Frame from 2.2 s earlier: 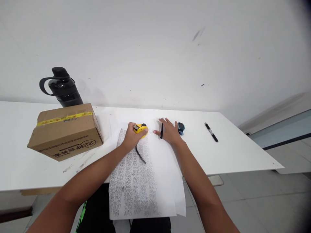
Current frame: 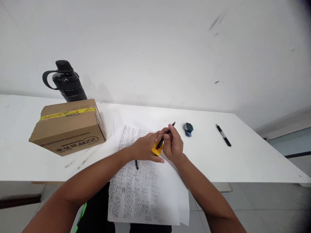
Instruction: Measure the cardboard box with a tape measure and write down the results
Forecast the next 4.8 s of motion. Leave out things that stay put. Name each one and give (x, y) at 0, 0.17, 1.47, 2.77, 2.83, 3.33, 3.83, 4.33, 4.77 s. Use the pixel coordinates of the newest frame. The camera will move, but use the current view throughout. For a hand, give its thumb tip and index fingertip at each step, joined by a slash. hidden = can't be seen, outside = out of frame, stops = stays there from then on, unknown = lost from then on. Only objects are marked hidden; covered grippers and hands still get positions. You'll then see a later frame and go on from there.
yellow tape measure: (157, 148) (158, 148) (152, 140) (41, 109) (41, 114) (23, 117) (37, 110) (97, 104) (22, 115)
thin black pen: (166, 135) (166, 135) (160, 122) (150, 155) stops
cardboard box with yellow tape: (69, 127) (69, 127) (69, 127) (69, 127) (69, 127) (75, 134) (76, 133) (76, 132) (74, 136)
left hand: (163, 163)/(167, 134) (164, 162)/(166, 132) (158, 149)/(155, 126) (43, 133)/(36, 126) (43, 134)/(35, 127) (39, 135)/(37, 126) unknown
right hand: (166, 137)/(170, 126) (167, 137)/(170, 127) (164, 124)/(162, 117) (25, 110)/(53, 103) (26, 112)/(55, 103) outside/(28, 102) (26, 119)/(37, 102) (83, 106)/(94, 97) (20, 130)/(23, 103)

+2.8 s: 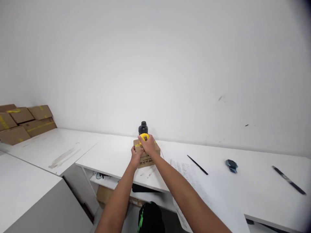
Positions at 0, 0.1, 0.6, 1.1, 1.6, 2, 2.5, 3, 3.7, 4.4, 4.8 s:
yellow tape measure: (144, 138) (144, 140) (140, 141) (144, 138) (163, 137) (139, 140) (146, 137) (141, 138) (142, 139) (144, 140) (153, 153)
right hand: (142, 138)/(147, 136) (142, 139)/(147, 136) (135, 141)/(140, 135) (141, 141)/(143, 135) (158, 138)/(161, 133) (138, 145)/(139, 135) (144, 138)/(148, 134) (141, 141)/(141, 133) (141, 141)/(142, 134) (143, 143)/(143, 135) (152, 155)/(151, 146)

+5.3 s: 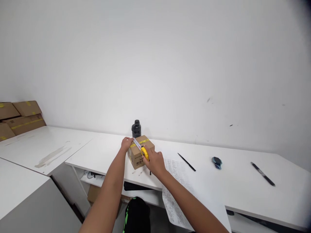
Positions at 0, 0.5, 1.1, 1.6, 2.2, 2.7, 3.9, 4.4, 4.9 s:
yellow tape measure: (145, 153) (143, 149) (134, 138) (135, 139) (132, 140) (120, 147) (125, 148) (126, 149) (144, 146)
cardboard box with yellow tape: (140, 152) (139, 152) (141, 153) (141, 153) (129, 157) hidden (131, 166) (133, 168) (130, 159)
left hand: (134, 138)/(131, 140) (134, 138)/(129, 139) (130, 137)/(128, 139) (130, 137)/(130, 138) (114, 152)/(112, 152) unknown
right hand: (145, 156)/(144, 146) (143, 152)/(143, 143) (134, 141)/(135, 133) (135, 141)/(138, 132) (129, 141)/(135, 134) (119, 150)/(120, 141) (122, 153)/(123, 142) (122, 154)/(123, 144) (145, 150)/(143, 141)

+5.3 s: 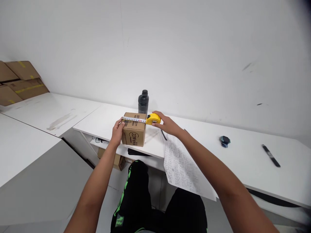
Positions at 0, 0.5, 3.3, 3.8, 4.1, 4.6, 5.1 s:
yellow tape measure: (153, 119) (124, 117) (244, 228) (190, 135) (185, 129) stops
thin black pen: (193, 140) (193, 140) (193, 140) (193, 131) (192, 126) (212, 133) (210, 132)
cardboard box with yellow tape: (134, 129) (133, 132) (139, 119) stops
right hand: (154, 123)/(153, 112) (124, 121)/(122, 110) (250, 229)/(240, 216) (199, 133)/(202, 129) (195, 130)/(191, 125) (208, 125)/(202, 129) (200, 126)/(198, 133)

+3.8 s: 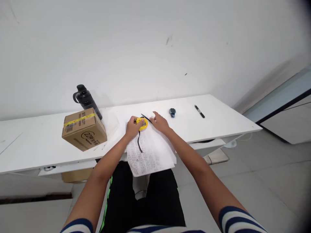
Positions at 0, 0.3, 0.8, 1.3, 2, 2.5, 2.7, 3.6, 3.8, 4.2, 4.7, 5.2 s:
yellow tape measure: (142, 124) (138, 119) (139, 118) (139, 117) (136, 118) (136, 118) stops
thin black pen: (147, 118) (146, 113) (161, 114) (159, 114) (159, 115) (152, 112) (150, 112) (158, 114) stops
left hand: (144, 119)/(140, 120) (138, 114)/(135, 117) (137, 114)/(130, 115) (138, 114)/(131, 116) (135, 113)/(132, 111) stops
right hand: (150, 118)/(152, 113) (148, 116)/(144, 112) (154, 108)/(152, 113) (150, 112)/(151, 118) (149, 113)/(149, 117) (150, 113)/(149, 107) (149, 114)/(148, 108) (148, 116)/(151, 120) stops

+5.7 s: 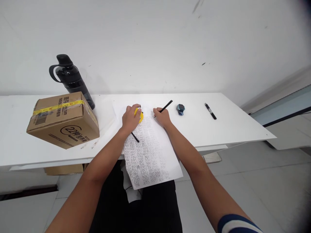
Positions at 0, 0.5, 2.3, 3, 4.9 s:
yellow tape measure: (139, 115) (140, 115) (140, 116) (140, 117) (155, 209)
thin black pen: (164, 108) (164, 108) (164, 111) (164, 111) (151, 124)
right hand: (154, 110)/(157, 116) (154, 110)/(157, 117) (153, 108)/(154, 114) (153, 108)/(153, 114) (153, 217)/(158, 187)

